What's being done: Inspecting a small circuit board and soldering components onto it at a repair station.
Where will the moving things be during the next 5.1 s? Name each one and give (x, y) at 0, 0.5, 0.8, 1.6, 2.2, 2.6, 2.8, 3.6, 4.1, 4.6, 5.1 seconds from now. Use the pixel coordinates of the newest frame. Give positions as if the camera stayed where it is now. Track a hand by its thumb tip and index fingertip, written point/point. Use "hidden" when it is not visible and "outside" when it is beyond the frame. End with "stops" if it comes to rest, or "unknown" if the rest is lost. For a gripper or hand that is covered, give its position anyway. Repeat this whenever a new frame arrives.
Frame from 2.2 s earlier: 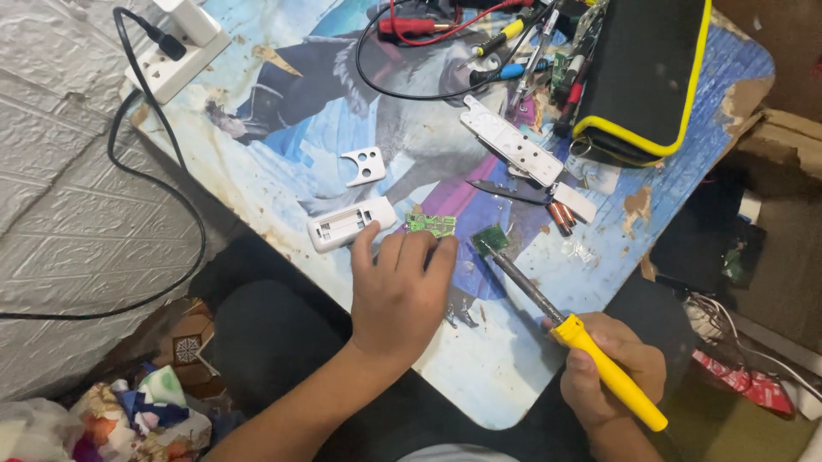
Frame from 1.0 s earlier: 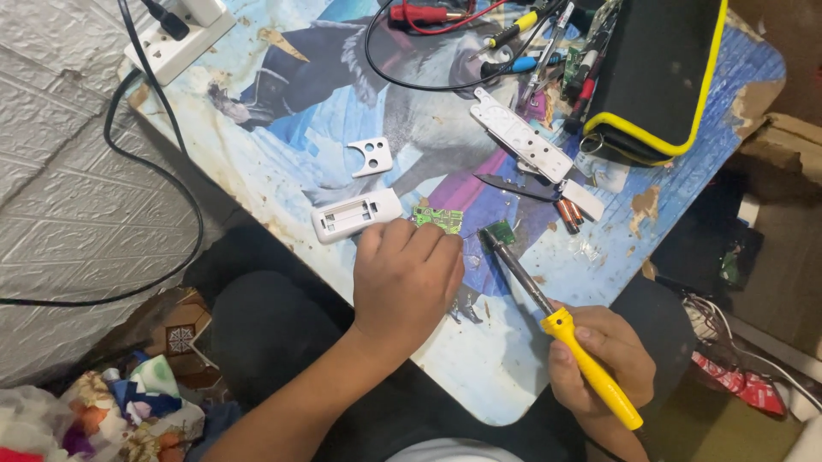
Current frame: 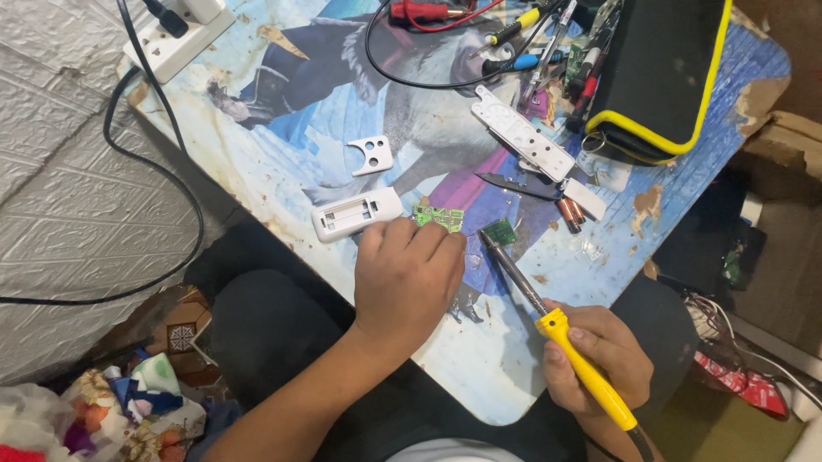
left hand: (457, 236)/(454, 247) (458, 238)/(453, 248) (455, 237)/(452, 251) (457, 238)/(454, 246) (454, 240)/(450, 248) (454, 239)/(451, 248) (454, 239)/(449, 249) (455, 235)/(451, 249) (462, 233)/(464, 236) (465, 238)/(467, 235) (463, 237)/(462, 240)
right hand: (550, 343)/(569, 333) (545, 342)/(561, 332) (545, 343)/(563, 334) (541, 343)/(559, 332) (540, 343)/(557, 332) (537, 344)/(555, 333) (540, 342)/(557, 334) (547, 344)/(563, 332) (549, 349)/(559, 336) (546, 349)/(556, 338) (543, 348)/(550, 339)

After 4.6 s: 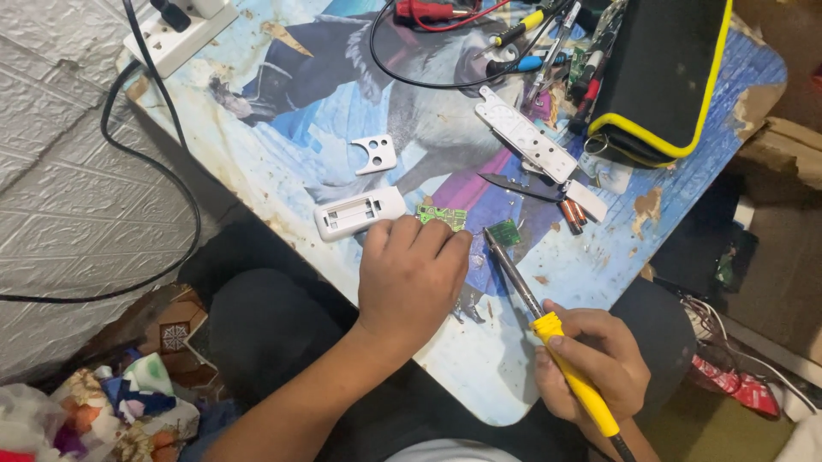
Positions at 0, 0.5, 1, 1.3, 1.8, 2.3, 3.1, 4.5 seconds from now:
yellow-handled soldering iron: (548, 329) (548, 330) (553, 335) (547, 334) (545, 332) (542, 333) (557, 333) (592, 353)
small dark green square circuit board: (503, 234) (503, 234) (503, 234) (503, 234) (503, 234) (503, 234) (503, 234) (462, 240)
right hand: (542, 349)/(552, 338) (539, 349)/(546, 339) (545, 353)/(553, 347) (536, 349)/(543, 343) (535, 348)/(541, 345) (532, 350)/(538, 346) (546, 354)/(557, 343) (592, 378)/(614, 372)

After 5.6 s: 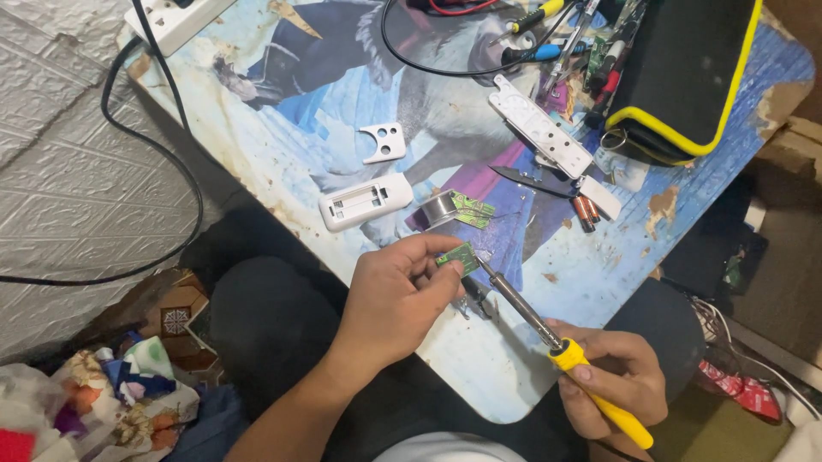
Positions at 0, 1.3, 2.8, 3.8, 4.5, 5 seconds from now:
yellow-handled soldering iron: (565, 352) (564, 352) (583, 358) (601, 350) (577, 371) (570, 366)
small dark green square circuit board: (457, 261) (457, 260) (470, 266) (479, 264) (473, 265) (470, 264)
left hand: (458, 267)/(462, 247) (457, 265)/(462, 244) (465, 282)/(466, 253) (495, 216)/(485, 193) (467, 273)/(455, 272) (469, 283)/(471, 290)
right hand: (566, 370)/(574, 364) (559, 369)/(577, 350) (598, 388)/(593, 369) (620, 387)/(618, 365) (595, 395)/(584, 377) (589, 395)/(577, 378)

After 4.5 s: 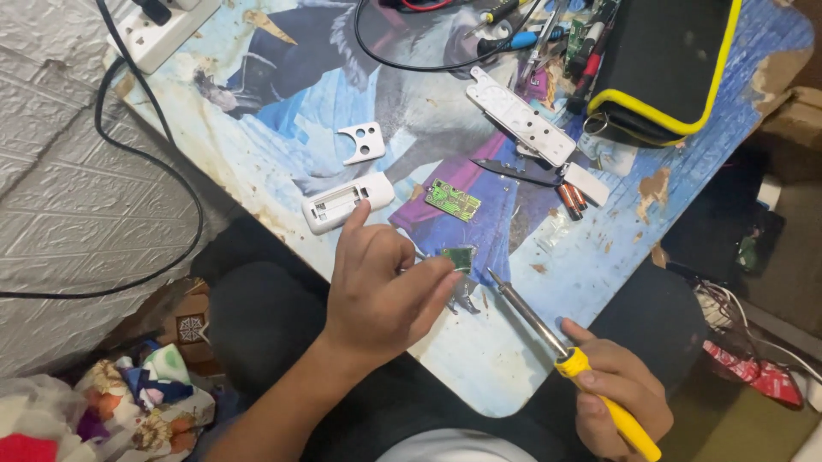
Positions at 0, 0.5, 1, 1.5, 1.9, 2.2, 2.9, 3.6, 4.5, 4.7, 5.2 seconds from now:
yellow-handled soldering iron: (572, 362) (564, 357) (561, 356) (560, 354) stops
left hand: (451, 268)/(438, 268) (453, 278)/(456, 284) (447, 277)/(441, 306) (450, 270)/(442, 304) (451, 270)/(442, 301) (450, 270)/(442, 302) (450, 269)/(441, 300) stops
right hand: (590, 386)/(579, 368) (583, 386)/(571, 369) (581, 384)/(568, 366) (582, 382)/(568, 365) (577, 380)/(566, 363) (582, 381)/(567, 365) (578, 380)/(565, 363) stops

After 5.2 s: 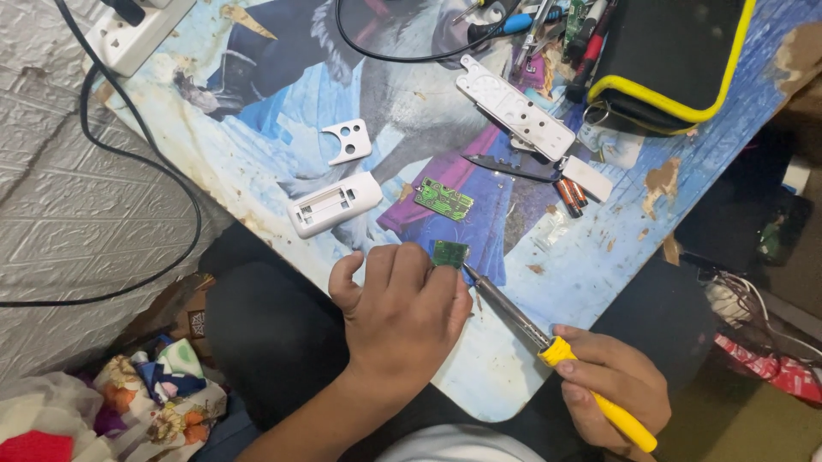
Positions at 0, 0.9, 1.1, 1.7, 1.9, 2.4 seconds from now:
left hand: (444, 266)/(436, 299) (449, 268)/(437, 296) (451, 270)/(438, 279) (442, 277)/(441, 242) (440, 275)/(438, 246) (441, 277)/(436, 250)
right hand: (574, 379)/(562, 364) (575, 380)/(561, 365) (572, 381)/(559, 367) (552, 387)/(545, 374) stops

